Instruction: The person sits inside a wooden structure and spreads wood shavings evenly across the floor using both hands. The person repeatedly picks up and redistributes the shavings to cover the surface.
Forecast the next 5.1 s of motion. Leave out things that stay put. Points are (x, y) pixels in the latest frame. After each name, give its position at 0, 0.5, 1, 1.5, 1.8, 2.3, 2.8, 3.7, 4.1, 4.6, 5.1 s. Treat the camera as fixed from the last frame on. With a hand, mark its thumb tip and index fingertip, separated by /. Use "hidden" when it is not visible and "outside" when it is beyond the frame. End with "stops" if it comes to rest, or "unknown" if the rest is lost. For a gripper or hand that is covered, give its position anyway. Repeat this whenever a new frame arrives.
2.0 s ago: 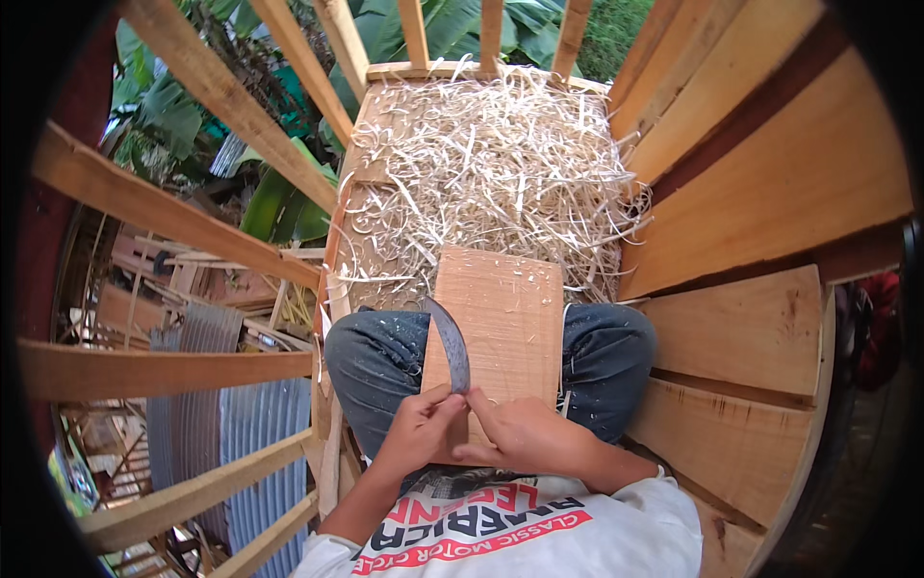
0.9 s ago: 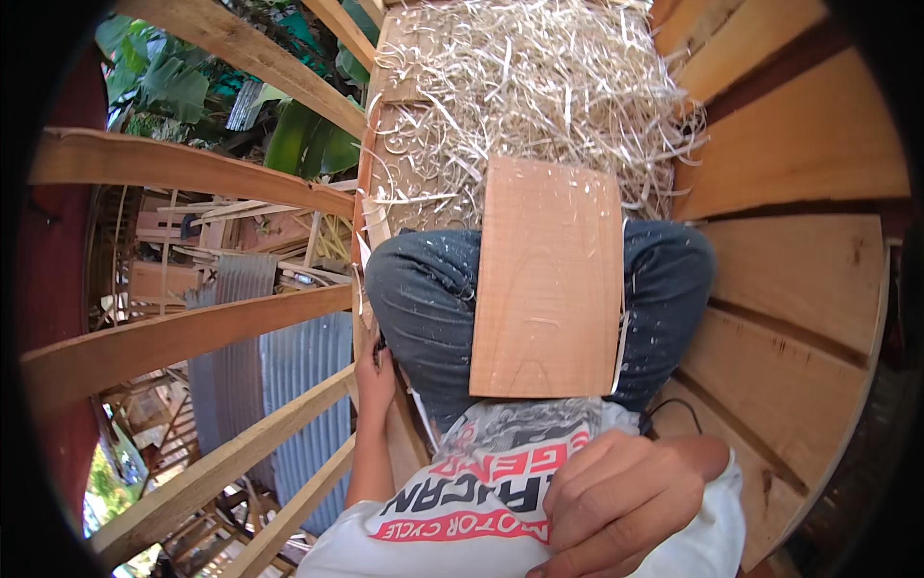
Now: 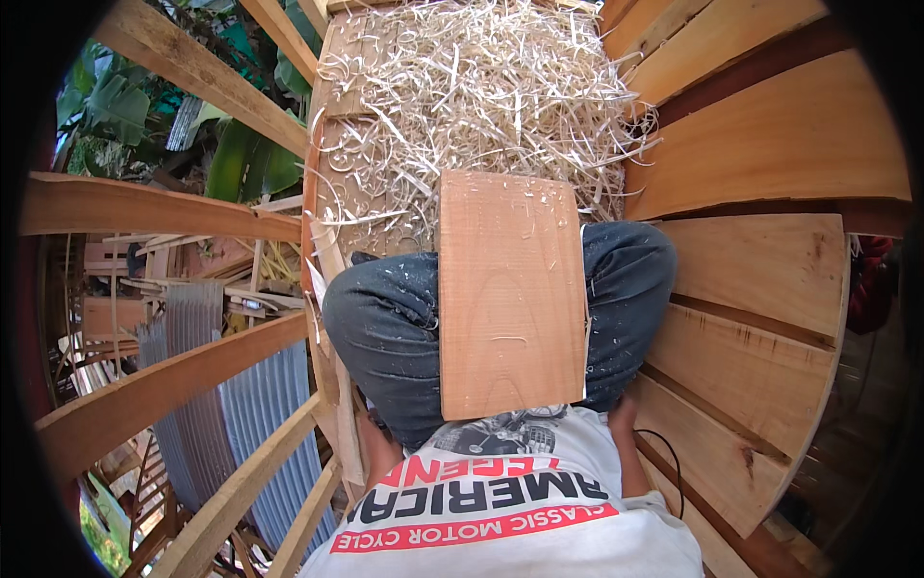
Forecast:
left hand: (398, 427)/(373, 406) (394, 431)/(376, 410) (391, 436)/(374, 416) (384, 422)/(371, 404) (381, 423)/(368, 405) (387, 422)/(374, 408) (395, 427)/(384, 416) (401, 419)/(383, 406) (388, 433)/(373, 423) (382, 417)/(364, 409) (380, 422)/(362, 412)

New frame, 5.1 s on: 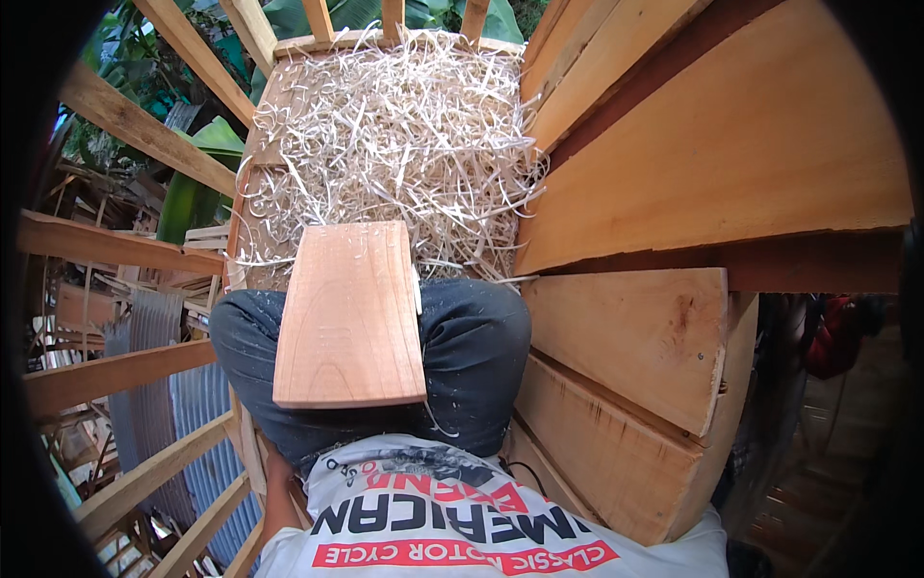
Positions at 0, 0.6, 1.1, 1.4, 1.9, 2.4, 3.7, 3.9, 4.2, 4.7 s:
rectangular wooden board: (351, 311) (351, 311) (351, 311) (351, 311) (351, 311) (387, 292) (179, 433) (215, 484) (232, 489) (263, 470)
left hand: (287, 442)/(274, 431) (284, 444)/(270, 434) (286, 446)/(271, 434) (291, 446)/(277, 434) (236, 403)/(223, 399) (351, 255)/(316, 237) (180, 457)/(140, 430) (205, 488)/(176, 471) (222, 492)/(198, 480) (253, 470)/(236, 457)
right hand: (722, 393)/(735, 384) (606, 466)/(616, 457) (617, 462)/(623, 452) (664, 450)/(669, 439) (834, 399)/(832, 376) (423, 284)/(434, 263) (327, 332)/(335, 293) (372, 292)/(386, 246) (401, 273)/(430, 172) (405, 327)/(439, 234)

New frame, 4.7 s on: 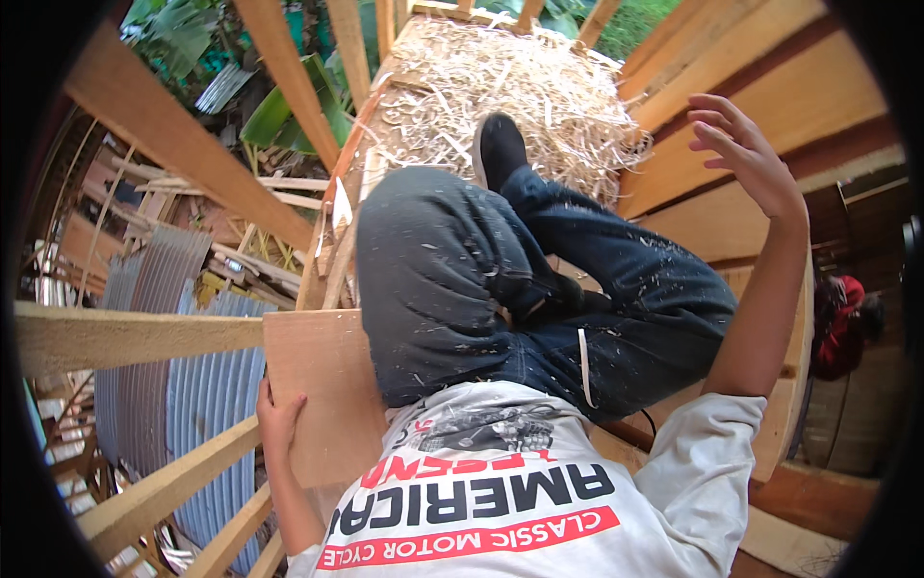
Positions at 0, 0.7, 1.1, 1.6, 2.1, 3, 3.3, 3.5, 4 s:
rectangular wooden board: (323, 393) (334, 399) (340, 403) (342, 400) (342, 400) hidden hidden hidden hidden
left hand: (304, 396)/(283, 378) (303, 390)/(282, 386) (320, 406)/(286, 377) (311, 299)/(286, 277) (446, 98)/(439, 88) (438, 85)/(423, 67) (444, 112)/(424, 83) (439, 114)/(420, 84) (442, 80)/(431, 69)
right hand: (700, 123)/(691, 104) (634, 122)/(624, 112) (635, 111)/(624, 97) (617, 130)/(616, 121) (564, 112)/(574, 106) (549, 90)/(550, 70) (550, 104)/(547, 78) (544, 99)/(545, 80) (538, 96)/(536, 74)

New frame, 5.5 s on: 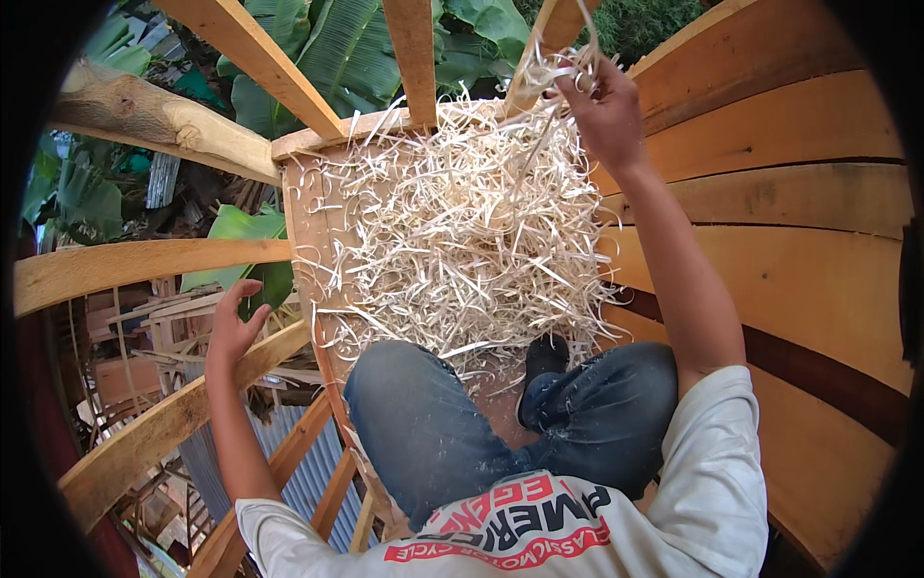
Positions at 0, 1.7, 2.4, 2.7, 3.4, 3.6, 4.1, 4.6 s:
small tuft of wood shavings: (560, 69) (437, 232) hidden hidden hidden hidden hidden hidden
bundle of wood shavings: hidden hidden (464, 237) (429, 256) (433, 285) (426, 279) (389, 239) (417, 224)
left hand: (264, 311)/(256, 288) (436, 266)/(425, 232) (438, 302)/(422, 266) (424, 309)/(402, 271) (425, 308)/(416, 279) (408, 294)/(409, 268) (392, 239)/(398, 217) (417, 231)/(427, 206)
right hand: (557, 79)/(558, 67) (449, 282)/(429, 222) (474, 243)/(474, 210) (461, 270)/(461, 254) (460, 338)/(465, 291) (482, 334)/(480, 259) (665, 438)/(668, 439) (566, 553)/(568, 555)

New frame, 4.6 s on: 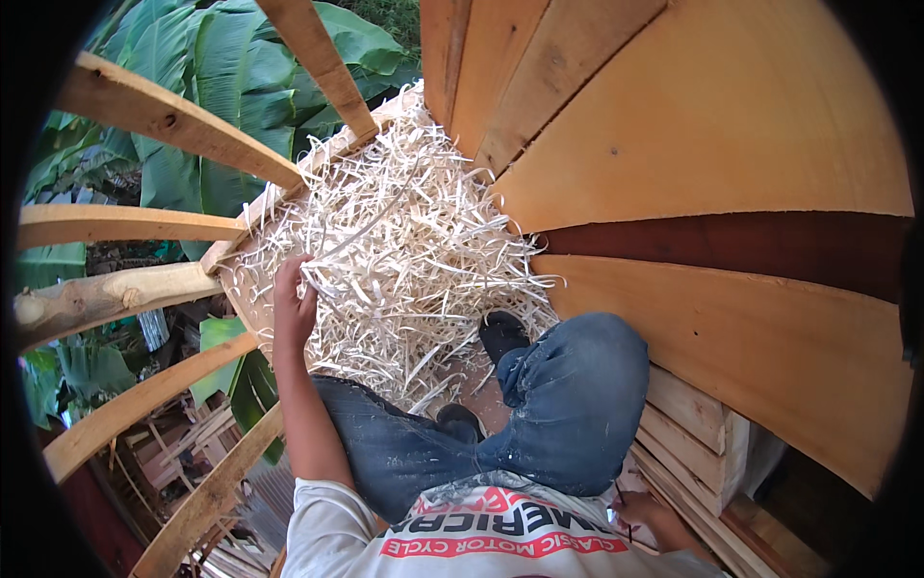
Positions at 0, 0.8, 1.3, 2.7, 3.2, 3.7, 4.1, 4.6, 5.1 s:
bundle of wood shavings: (323, 272) (349, 280) (382, 253) (350, 183) hidden hidden hidden hidden hidden
curled wood shaving strips: hidden hidden hidden hidden (402, 247) (328, 257) (386, 164) (443, 235) hidden
left hand: (310, 283)/(306, 260) (323, 293)/(316, 273) (357, 277)/(343, 254) (369, 372)/(340, 348) (378, 364)/(352, 339) (355, 315)/(305, 279) (371, 311)/(346, 281) (361, 322)/(341, 297) (347, 326)/(327, 302)
right hand: (612, 512)/(618, 512) (579, 457)/(593, 448) (375, 281)/(363, 242) (349, 198)/(342, 175) (416, 253)/(413, 245) (321, 274)/(351, 284) (372, 203)/(380, 212) (450, 252)/(449, 217) (458, 263)/(450, 229)

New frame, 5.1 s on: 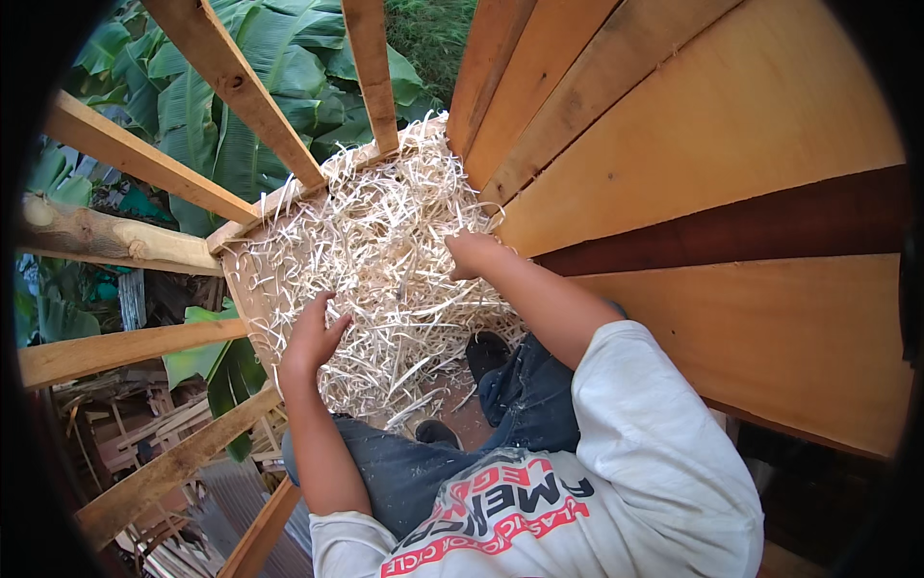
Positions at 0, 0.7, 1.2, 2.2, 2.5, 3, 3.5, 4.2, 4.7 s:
long wood shaving strips: hidden hidden hidden (410, 248) (374, 158) (343, 213) (363, 207) hidden hidden
left hand: (349, 318)/(332, 295) (342, 312)/(327, 292) (343, 317)/(325, 295) (345, 313)/(327, 293) (343, 308)/(321, 281) (359, 310)/(287, 247) (354, 335)/(325, 308) (372, 367)/(343, 335) (369, 340)/(342, 314)
right hand: (457, 280)/(454, 249) (424, 289)/(413, 245) (403, 291)/(395, 280) (403, 250)/(406, 246) (383, 169)/(384, 167) (343, 211)/(343, 208) (363, 206)/(367, 201) (359, 201)/(347, 173) (405, 274)/(406, 268)

